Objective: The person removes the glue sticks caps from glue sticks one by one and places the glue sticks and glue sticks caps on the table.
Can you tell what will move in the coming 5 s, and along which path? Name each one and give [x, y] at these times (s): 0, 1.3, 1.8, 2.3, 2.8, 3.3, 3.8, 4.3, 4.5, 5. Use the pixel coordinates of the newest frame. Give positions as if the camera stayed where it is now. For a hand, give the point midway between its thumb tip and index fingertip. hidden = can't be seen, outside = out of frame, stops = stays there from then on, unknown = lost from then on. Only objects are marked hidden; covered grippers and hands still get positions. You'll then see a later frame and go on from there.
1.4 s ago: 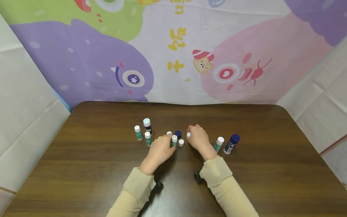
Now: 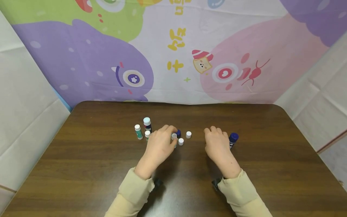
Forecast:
green glue stick: hidden [193, 144] [186, 138] [174, 129] [171, 129] [170, 130] [167, 130] [164, 127] [159, 123] [151, 119]
white glue stick cap: hidden [201, 140] [196, 136] [185, 127] [183, 128] [182, 129] [184, 130] [187, 128] [189, 126] [192, 129]
left hand: [175, 134] [186, 140] [185, 138] [177, 129] [172, 129] [171, 130] [169, 130] [166, 128] [161, 123] [154, 120]
right hand: [204, 137] [194, 140] [188, 136] [177, 128] [175, 130] [174, 131] [174, 130] [177, 128] [179, 127] [183, 129]

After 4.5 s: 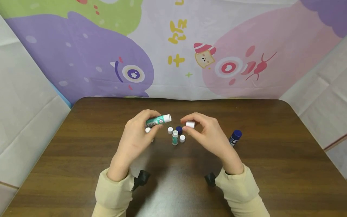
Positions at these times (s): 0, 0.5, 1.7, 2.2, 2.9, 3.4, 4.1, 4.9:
green glue stick: [159, 121] [151, 117] [139, 131] [141, 135] stops
white glue stick cap: [190, 124] [194, 127] [194, 135] [192, 138] stops
left hand: [161, 121] [154, 118] [138, 130] [140, 133] [140, 133] [139, 134] [135, 133] [147, 127]
right hand: [180, 125] [184, 127] [191, 133] [188, 135] [189, 136] [188, 135] [193, 135] [223, 134]

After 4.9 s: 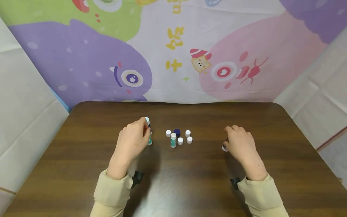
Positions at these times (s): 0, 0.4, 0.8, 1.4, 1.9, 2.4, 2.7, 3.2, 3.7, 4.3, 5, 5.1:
large navy glue stick: [226, 146] [227, 144] [225, 145] [220, 147] [196, 146] [179, 143] [174, 139] [169, 133] [167, 132] [160, 129] [129, 112] [126, 117]
navy glue stick cap: [232, 136] [231, 136] [228, 137] [224, 140] [206, 139] [190, 137] [188, 135] [183, 129] [182, 131] [184, 129] [191, 125] [191, 125]
left hand: [146, 129] [156, 130] [161, 133] [166, 138] [166, 138] [170, 139] [172, 138] [168, 132] [167, 133] [156, 128] [131, 115] [129, 116]
right hand: [220, 135] [225, 135] [223, 136] [218, 139] [198, 140] [182, 138] [179, 135] [173, 130] [172, 132] [175, 130] [181, 127] [182, 126]

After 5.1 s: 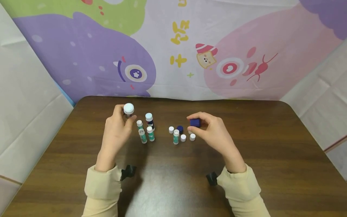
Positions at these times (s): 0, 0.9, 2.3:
large navy glue stick: [129, 113] [128, 124] [132, 133]
navy glue stick cap: [195, 122] [201, 124] [203, 134]
left hand: [132, 112] [130, 124] [133, 134]
right hand: [185, 124] [195, 124] [199, 133]

